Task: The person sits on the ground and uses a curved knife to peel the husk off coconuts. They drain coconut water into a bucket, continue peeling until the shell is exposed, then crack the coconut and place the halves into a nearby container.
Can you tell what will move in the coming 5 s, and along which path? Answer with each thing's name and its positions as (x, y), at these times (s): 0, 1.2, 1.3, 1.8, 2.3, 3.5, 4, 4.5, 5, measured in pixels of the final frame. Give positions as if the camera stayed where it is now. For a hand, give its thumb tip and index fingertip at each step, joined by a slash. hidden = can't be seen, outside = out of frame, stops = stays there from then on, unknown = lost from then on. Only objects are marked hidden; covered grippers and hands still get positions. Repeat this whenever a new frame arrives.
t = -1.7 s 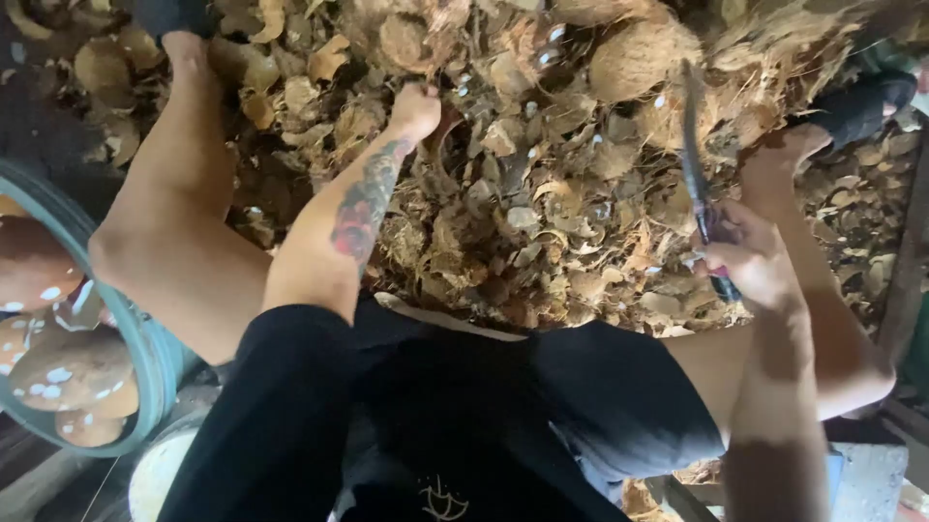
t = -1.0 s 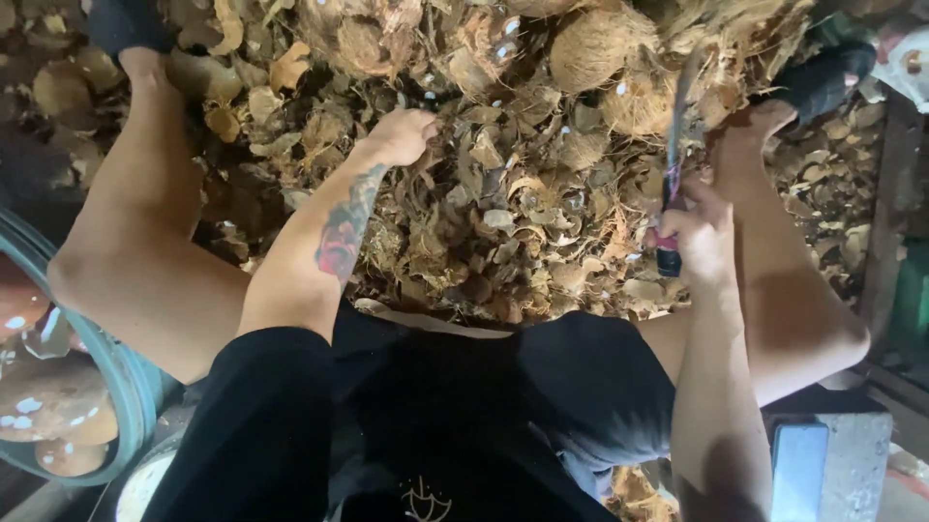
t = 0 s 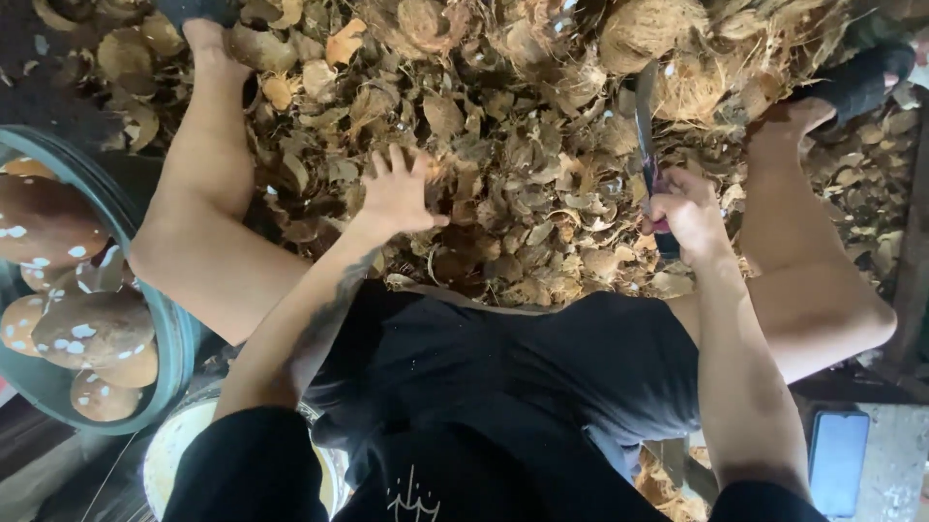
curved knife: (650, 162) (451, 249) (438, 245) (485, 248) (506, 216) stops
brown coconut: hidden (406, 159) (407, 156) (397, 145) (382, 153) (454, 242) (484, 185) (380, 150) (364, 119)
clump of fibrous coconut husk: hidden hidden hidden hidden (468, 135) (507, 175) (717, 60) outside hidden
left hand: (431, 221)/(424, 158) (359, 137)/(383, 131) (360, 146)/(387, 140) (337, 142)/(366, 128) (330, 137)/(365, 123) (366, 268)/(455, 225) (437, 194)/(470, 173) (322, 140)/(382, 117) (305, 111)/(369, 88)
right hand: (653, 214)/(648, 198) (473, 260)/(477, 275) (471, 256)/(470, 269) (488, 254)/(489, 255) (469, 221)/(526, 200) (469, 123)/(455, 185) (775, 81)/(800, 51) (718, 46)/outside (596, 176)/(596, 165)

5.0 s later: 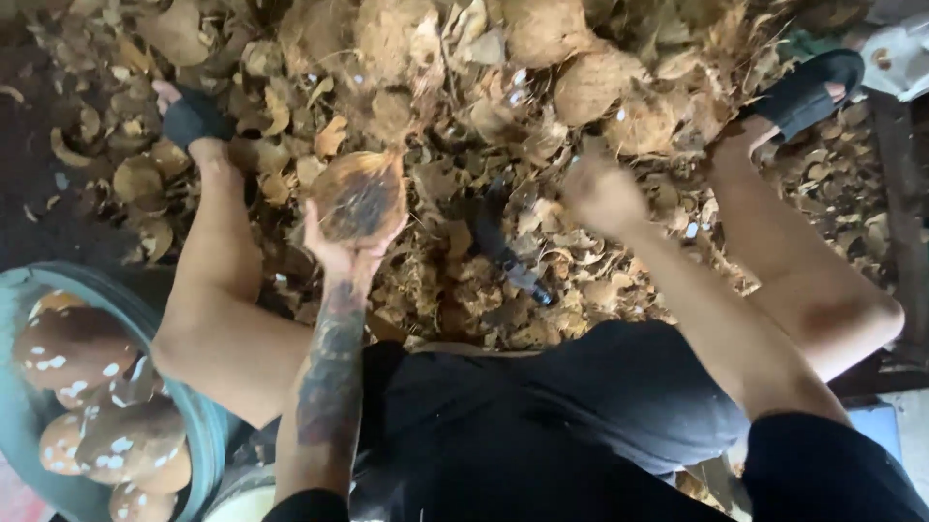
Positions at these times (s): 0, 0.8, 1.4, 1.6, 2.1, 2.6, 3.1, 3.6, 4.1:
curved knife: (501, 249) (532, 201) (482, 265) (671, 419) (646, 372) (474, 303) (510, 271) (458, 268) (512, 254)
brown coconut: (359, 199) (380, 215) (398, 226) (400, 227) (396, 224) (404, 215) (395, 222) (410, 232) (394, 230)
left hand: (305, 202)/(359, 170) (322, 206)/(372, 189) (358, 211)/(385, 207) (362, 215)/(392, 212) (364, 212)/(389, 210) (361, 200)/(393, 196) (343, 211)/(393, 198) (367, 215)/(390, 210) (354, 215)/(394, 211)
right hand: (581, 208)/(579, 197) (518, 290)/(516, 298) (491, 353)/(492, 365) (482, 342)/(481, 347) (481, 383)/(483, 390) (483, 385)/(489, 399) (517, 308)/(527, 316) (492, 312)/(499, 325) (509, 317)/(515, 332)

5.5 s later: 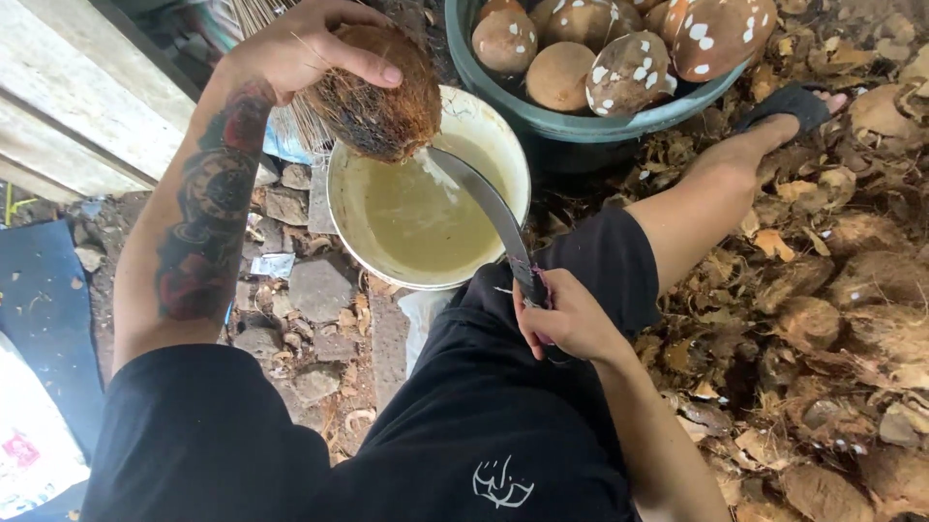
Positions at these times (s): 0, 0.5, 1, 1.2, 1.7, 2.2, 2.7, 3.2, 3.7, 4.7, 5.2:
curved knife: (508, 232) (492, 245) (498, 244) (500, 244) (500, 243) (498, 242) (496, 243) stops
brown coconut: (377, 94) (400, 115) (406, 115) (409, 114) (407, 115) stops
left hand: (396, 80)/(397, 32) (434, 122)/(427, 53) (441, 121)/(431, 49) (444, 120)/(436, 57) (446, 120)/(434, 48) (446, 120)/(439, 52) (444, 120)/(438, 56) (442, 124)/(427, 42) (444, 127)/(422, 39) (451, 134)/(425, 38) (451, 135)/(429, 43)
right hand: (521, 325)/(529, 335) (504, 320)/(514, 333) (508, 321)/(513, 337) (507, 322)/(513, 335) stops

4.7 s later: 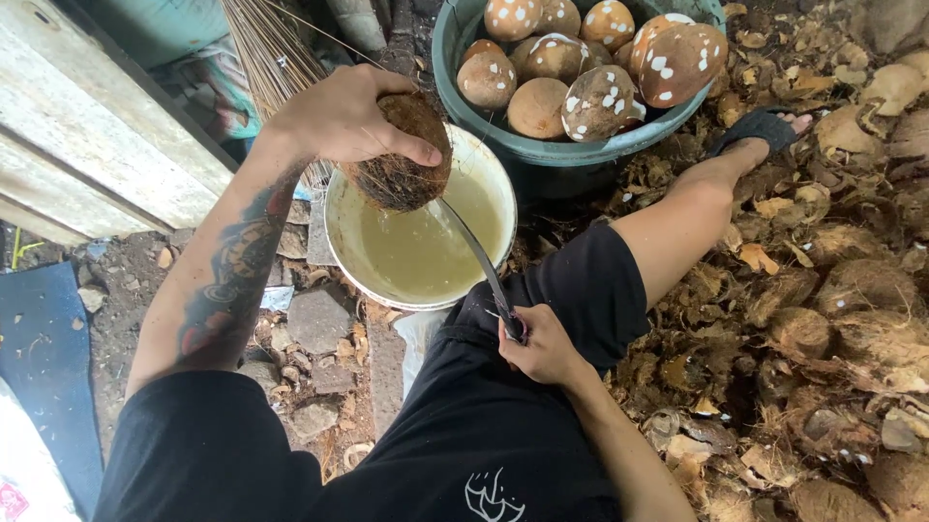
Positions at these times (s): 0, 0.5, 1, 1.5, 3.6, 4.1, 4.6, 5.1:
curved knife: (483, 264) (484, 264) (492, 258) (775, 326) (620, 421) (661, 387) (650, 486) (759, 454)
brown coconut: (395, 149) (396, 152) (406, 149) (662, 56) (682, 325) (680, 316) (678, 317) (648, 347)
left hand: (440, 163)/(415, 81) (441, 164)/(419, 85) (444, 144)/(418, 83) outside/(674, 17) (724, 295)/(701, 320) (717, 285)/(698, 313) (712, 286)/(697, 309) (696, 316)/(678, 345)
right hand: (500, 338)/(507, 350) (500, 337)/(507, 348) (504, 337)/(512, 355) (669, 356)/(682, 368) (604, 408)/(588, 415) (623, 412)/(622, 421) (627, 407)/(616, 409) (671, 447)/(670, 454)

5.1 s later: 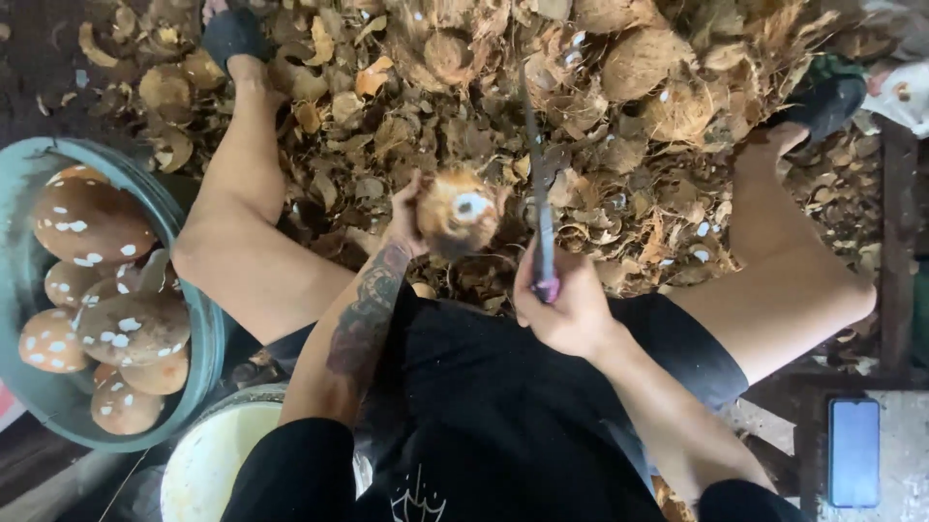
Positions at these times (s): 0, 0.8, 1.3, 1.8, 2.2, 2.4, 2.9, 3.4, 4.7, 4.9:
curved knife: (540, 196) (482, 238) (682, 444) (551, 200) (677, 302) (644, 429) (662, 402) (618, 198) (480, 231) (474, 228)
brown coconut: (457, 212) (436, 172) (439, 182) (425, 176) (429, 180) (424, 175) (426, 182) (430, 174) (435, 164) (439, 160)
left hand: (426, 164)/(461, 176) (418, 152)/(433, 140) (404, 148)/(439, 149) (372, 142)/(419, 143) (382, 147)/(424, 147) (387, 150)/(419, 151) (393, 151)/(425, 154) (400, 146)/(428, 149) (397, 131)/(428, 130) (395, 137)/(419, 142)
right hand: (523, 282)/(526, 293) (491, 300)/(500, 311) (511, 362)/(531, 370) (518, 289)/(525, 300) (514, 340)/(526, 351) (511, 324)/(513, 330) (505, 299)/(504, 301) (527, 271)/(528, 272) (508, 280)/(520, 280) (482, 294)/(484, 300)

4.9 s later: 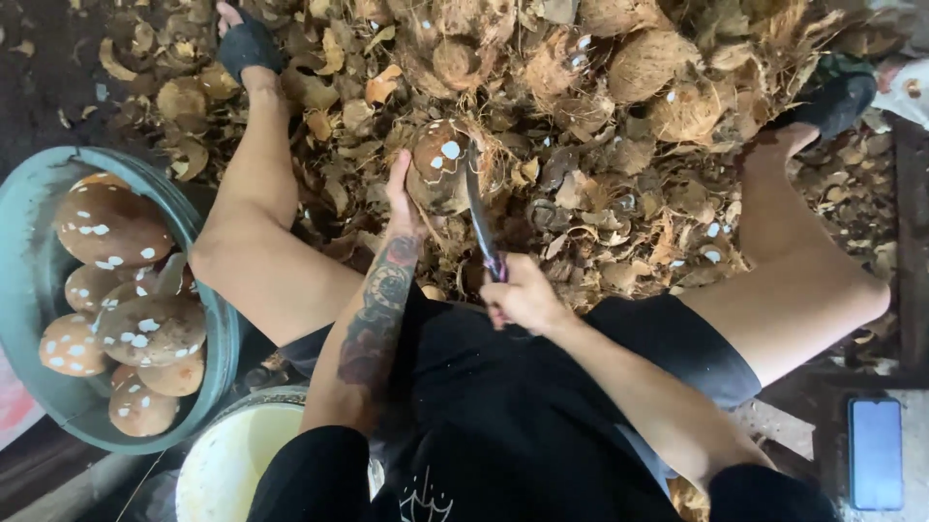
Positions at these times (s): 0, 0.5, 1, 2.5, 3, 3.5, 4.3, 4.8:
curved knife: (483, 232) (670, 314) (534, 203) (490, 230) (658, 323) (670, 267) (493, 237) (496, 247)
brown coconut: (447, 167) (430, 177) (416, 184) (431, 183) (432, 176) (431, 173) (424, 184) (422, 187)
left hand: (404, 145)/(427, 150) (430, 185)/(419, 144) (387, 149)/(412, 147) (420, 161)/(423, 163) (431, 170)/(415, 148) (396, 150)/(421, 152) (398, 153)/(420, 156) (401, 155)/(419, 168)
right hand: (492, 298)/(494, 303) (537, 361)/(542, 369) (539, 281)/(543, 284) (504, 271)/(510, 276) (511, 268)/(519, 272) (523, 271)/(526, 281) (509, 280)/(511, 275) (512, 274)/(509, 263)

